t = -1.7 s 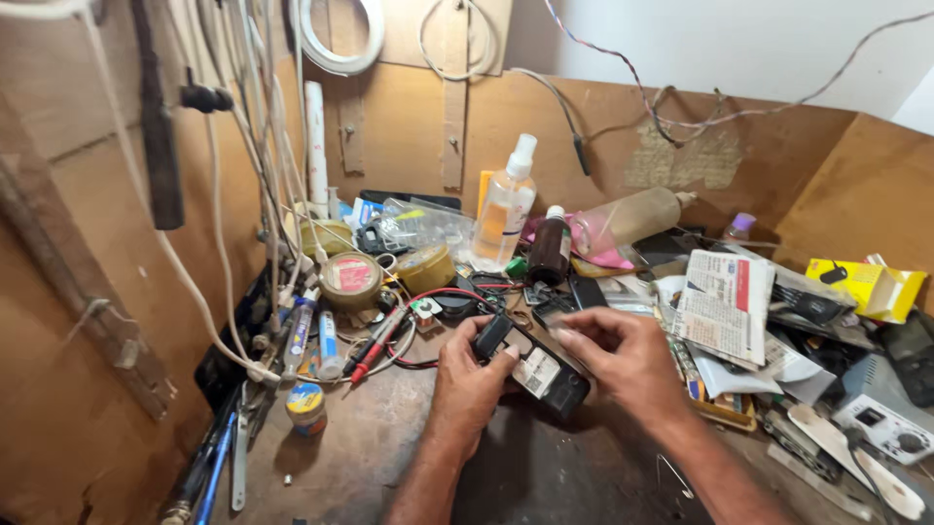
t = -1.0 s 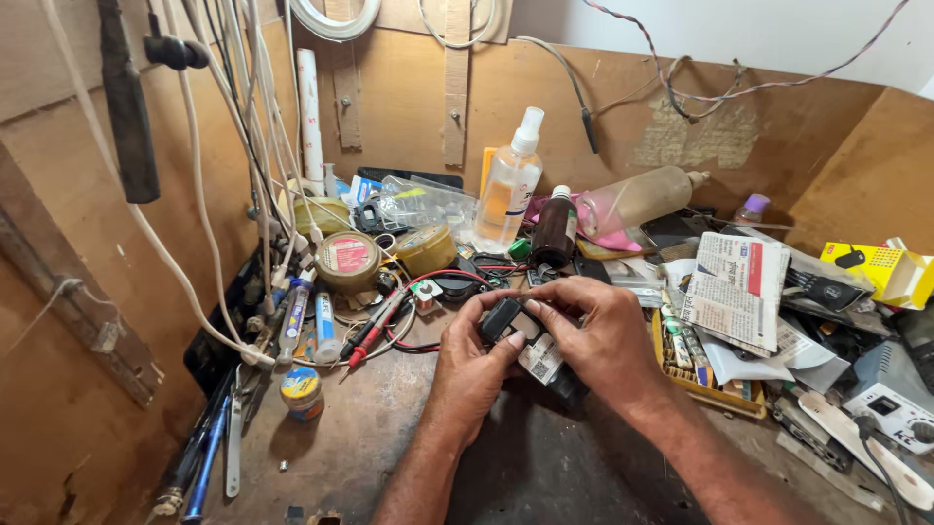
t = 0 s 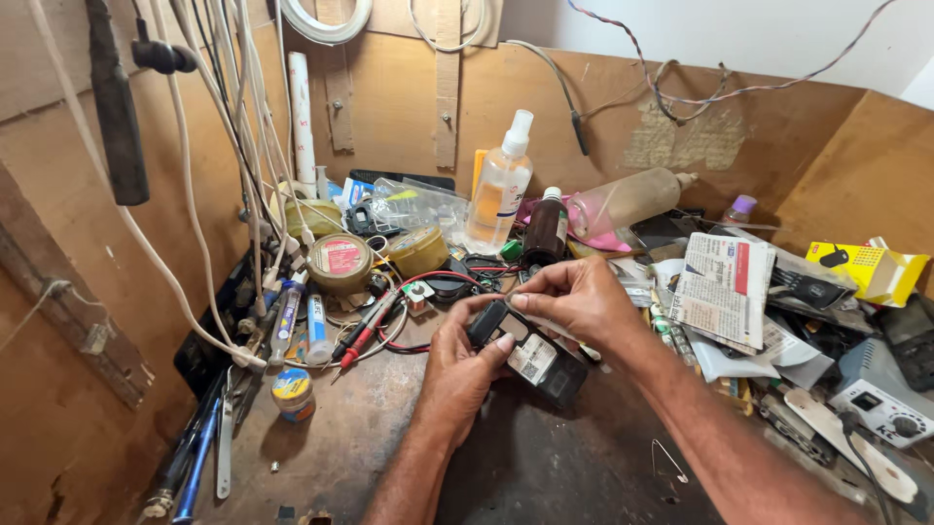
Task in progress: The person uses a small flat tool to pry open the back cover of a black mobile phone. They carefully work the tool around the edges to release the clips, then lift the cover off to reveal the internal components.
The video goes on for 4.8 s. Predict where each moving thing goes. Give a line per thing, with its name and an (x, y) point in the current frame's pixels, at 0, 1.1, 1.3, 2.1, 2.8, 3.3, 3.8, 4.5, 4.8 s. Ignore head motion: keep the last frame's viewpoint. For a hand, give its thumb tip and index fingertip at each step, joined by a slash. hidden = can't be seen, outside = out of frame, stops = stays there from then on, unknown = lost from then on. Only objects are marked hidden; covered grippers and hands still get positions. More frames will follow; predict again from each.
black mobile phone: (528, 354) (531, 355) (532, 351) (527, 350) (523, 350) (524, 337) (536, 334) (486, 317) (474, 312)
flat metal pry tool with white and yellow label: (572, 341) (571, 333) (577, 334) (579, 339) (581, 343) (616, 345) (598, 378) (569, 352) (570, 386)
left hand: (512, 338)/(504, 300) (514, 336)/(499, 311) (514, 335)/(503, 302) (511, 333)/(506, 307) (506, 333)/(499, 308) (505, 325)/(497, 302) (527, 343)/(525, 315) (498, 327)/(487, 306) (486, 324)/(475, 301)
right hand: (519, 304)/(522, 305) (517, 298)/(518, 300) (543, 298)/(541, 294) (556, 337)/(551, 320) (547, 326)/(545, 321) (605, 307)/(597, 310) (557, 318)/(564, 320) (566, 322)/(563, 320) (552, 332)/(554, 338)

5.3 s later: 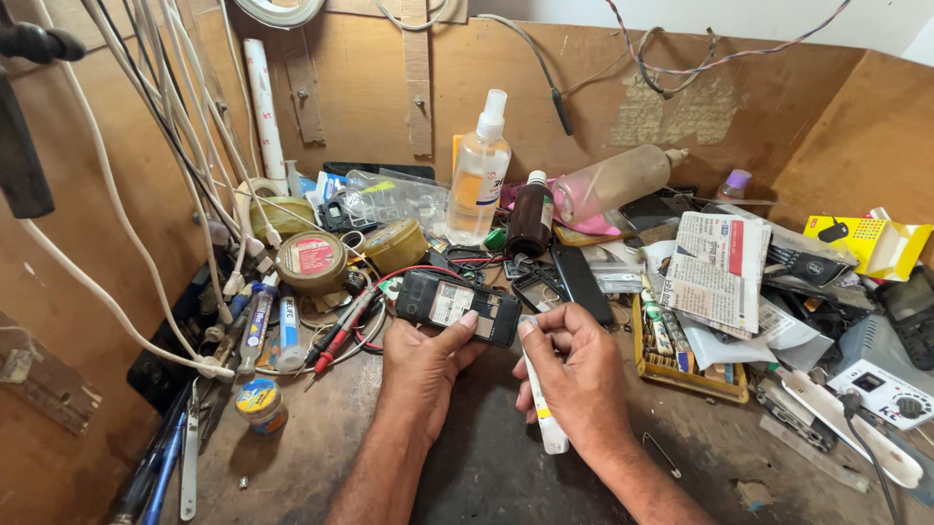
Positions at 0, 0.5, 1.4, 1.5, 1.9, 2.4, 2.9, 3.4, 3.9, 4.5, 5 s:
black mobile phone: (457, 306) (459, 309) (470, 308) (472, 311) (480, 315) (483, 317) (482, 318) (483, 317) (481, 318) (467, 311) (468, 315)
flat metal pry tool with white and yellow label: (541, 389) (535, 406) (564, 348) (550, 329) (541, 330) (534, 335) (568, 361) (533, 333) (566, 359) (560, 382) (551, 407)
left hand: (472, 318)/(462, 296) (477, 318)/(466, 300) (477, 317)/(466, 293) (478, 319)/(462, 289) (486, 321)/(470, 290) (490, 320)/(471, 288) (487, 323)/(470, 288) (490, 325)/(473, 290) (487, 323)/(471, 292) (472, 317)/(461, 298) (475, 319)/(457, 293)
right hand: (522, 327)/(528, 334) (519, 327)/(528, 335) (553, 314)/(548, 307) (548, 324)/(545, 313) (542, 333)/(540, 316) (536, 341)/(536, 321) (538, 334)/(536, 334) (538, 343)/(536, 320) (537, 331)/(534, 330) (539, 329)/(537, 330) (533, 334)/(537, 340)

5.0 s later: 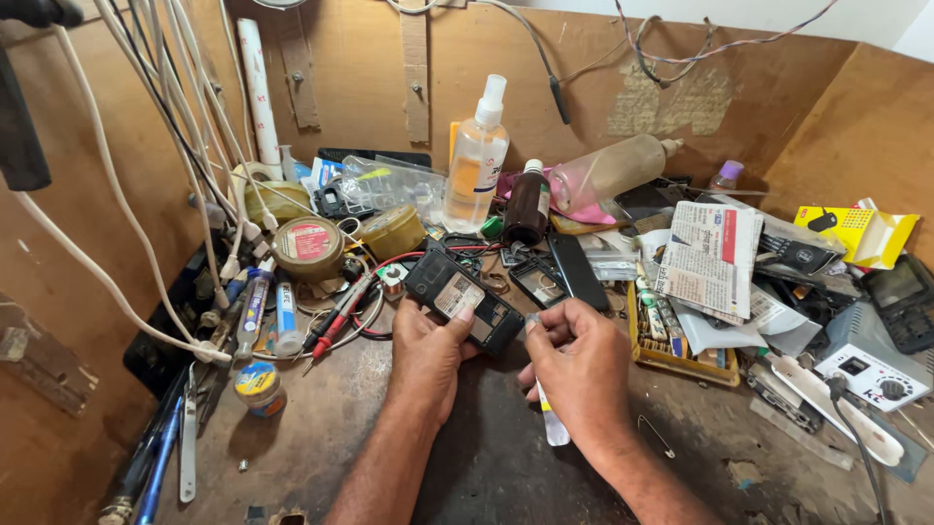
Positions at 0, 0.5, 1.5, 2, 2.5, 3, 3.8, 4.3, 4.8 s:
black mobile phone: (464, 303) (452, 299) (495, 304) (496, 312) (480, 304) (487, 310) stops
flat metal pry tool with white and yellow label: (546, 394) (539, 368) (584, 352) (582, 350) (543, 304) (535, 319) (531, 315) (555, 354) (556, 354)
left hand: (471, 307)/(452, 282) (461, 302)/(446, 280) (470, 290)/(397, 252) (516, 346)/(501, 271) (498, 326)/(475, 266) (500, 337)/(485, 272) (498, 335)/(484, 278) (504, 342)/(483, 280) (507, 336)/(483, 272)
right hand: (528, 322)/(532, 328) (521, 308)/(526, 317) (537, 319)/(556, 310) (604, 283)/(547, 306) (539, 304)/(532, 282) (535, 308)/(534, 296) (532, 308)/(534, 296) (538, 312)/(534, 312) (540, 310)/(535, 306)

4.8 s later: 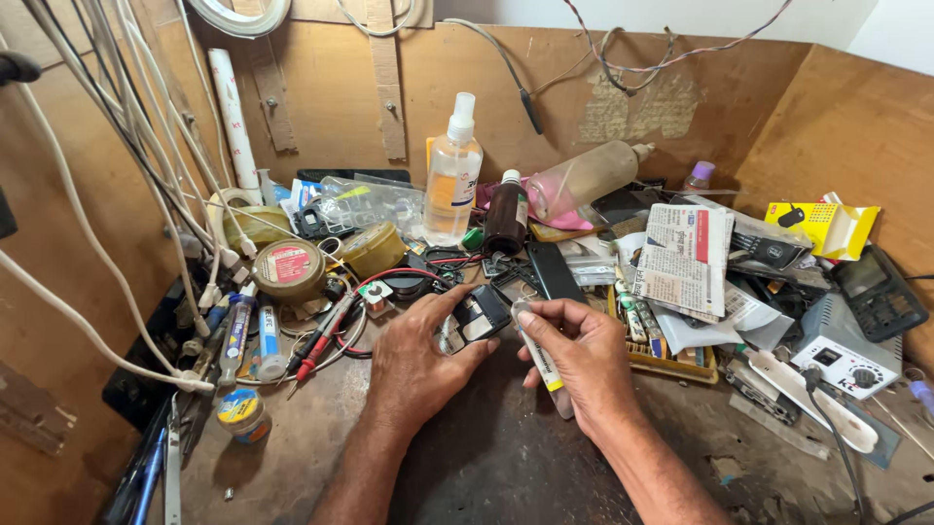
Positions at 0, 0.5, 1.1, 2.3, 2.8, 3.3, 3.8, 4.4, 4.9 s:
black mobile phone: (473, 319) (474, 326) (471, 327) (481, 302) (479, 318) (489, 321) (492, 324) stops
flat metal pry tool with white and yellow label: (543, 360) (521, 322) (547, 363) (563, 360) (532, 316) (514, 290) (511, 290) (543, 329) (514, 293)
left hand: (493, 345)/(466, 283) (490, 351)/(471, 291) (493, 353)/(470, 293) (447, 299)/(447, 288) (453, 301)/(448, 268) (465, 305)/(456, 268) (474, 308)/(465, 269) (475, 308)/(470, 269) (476, 310)/(474, 271)
right hand: (525, 318)/(520, 313) (522, 321)/(526, 316) (524, 321)/(521, 323) (522, 325)/(535, 328) (535, 320)/(528, 306) (520, 295)/(521, 284) (515, 293)/(519, 279) (518, 293)/(516, 290) (515, 290)/(520, 283)

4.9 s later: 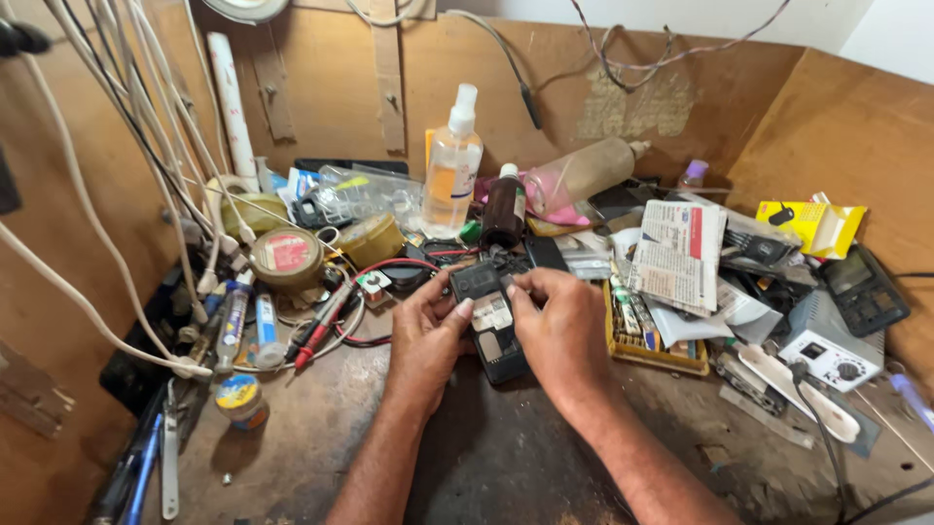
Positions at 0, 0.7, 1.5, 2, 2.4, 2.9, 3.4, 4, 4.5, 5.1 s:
black mobile phone: (490, 321) (497, 327) (476, 318) (448, 311) (481, 307) (468, 309) stops
flat metal pry tool with white and yellow label: (511, 286) (541, 341) (572, 298) (646, 390) (613, 344) (559, 333) (517, 316) (511, 305) (544, 333) (510, 305)
left hand: (472, 303)/(470, 265) (478, 304)/(479, 270) (457, 292)/(453, 276) (424, 280)/(445, 278) (484, 334)/(471, 269) (449, 287)/(445, 277) (440, 292)/(430, 262) stops
right hand: (512, 283)/(517, 277) (524, 299)/(523, 295) (561, 288)/(571, 287) (608, 417)/(641, 418) (584, 347)/(612, 338) (559, 321)/(546, 315) (520, 327)/(519, 306) (516, 330)/(509, 307) (513, 316)/(509, 311) (513, 325)/(508, 304)

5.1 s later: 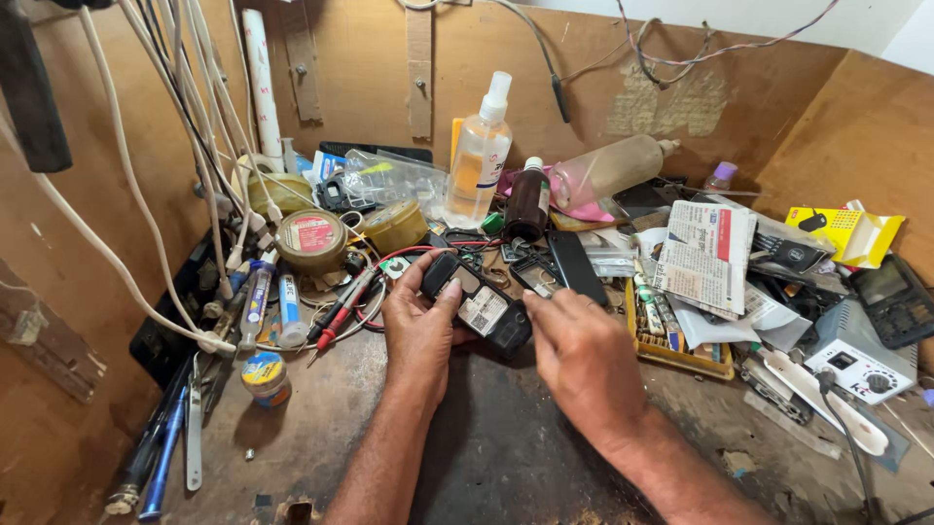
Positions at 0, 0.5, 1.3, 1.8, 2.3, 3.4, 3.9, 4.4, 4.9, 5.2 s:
black mobile phone: (479, 303) (477, 303) (478, 307) (482, 307) (478, 306) (501, 324) stops
flat metal pry tool with white and yellow label: (530, 299) (559, 327) (560, 324) (561, 321) (557, 327) (571, 283) (557, 342) (576, 329) (585, 314) (593, 313)
left hand: (458, 282)/(448, 251) (459, 280)/(448, 249) (461, 283)/(451, 248) (463, 283)/(453, 249) (461, 282)/(451, 247) (472, 268)/(519, 297) (494, 295)/(506, 266) (494, 296)/(489, 253) stops
right hand: (532, 319)/(528, 299) (530, 310)/(525, 305) (527, 321)/(522, 294) (533, 308)/(533, 305) (530, 309)/(526, 305) (544, 292)/(537, 278) (498, 347)/(542, 334) (514, 346)/(546, 352) (525, 331)/(557, 343) (539, 334)/(572, 343)

